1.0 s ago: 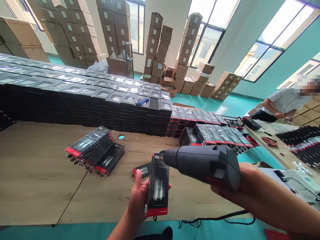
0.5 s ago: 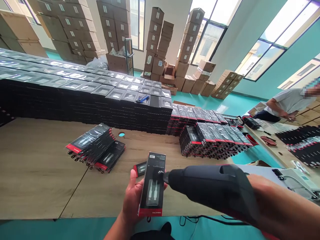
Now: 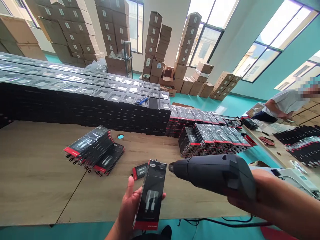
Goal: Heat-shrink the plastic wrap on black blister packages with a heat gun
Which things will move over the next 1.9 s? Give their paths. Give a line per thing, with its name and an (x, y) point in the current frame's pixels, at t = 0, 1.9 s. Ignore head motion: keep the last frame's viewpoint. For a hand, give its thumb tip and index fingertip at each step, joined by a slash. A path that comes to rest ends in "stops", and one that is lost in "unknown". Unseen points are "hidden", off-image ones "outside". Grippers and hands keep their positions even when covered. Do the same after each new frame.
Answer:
black heat gun: (215, 175) (210, 161)
black and red blister package: (151, 195) (155, 187)
left hand: (135, 177)/(158, 181) (158, 180)/(150, 165)

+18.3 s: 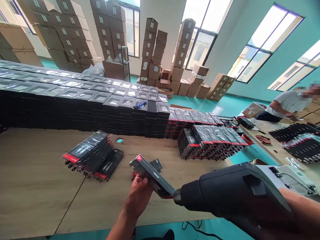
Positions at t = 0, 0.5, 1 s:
black and red blister package: (153, 177) (144, 175) (152, 186)
left hand: (147, 178)/(148, 170) (137, 178)/(137, 166) (134, 172)/(154, 169)

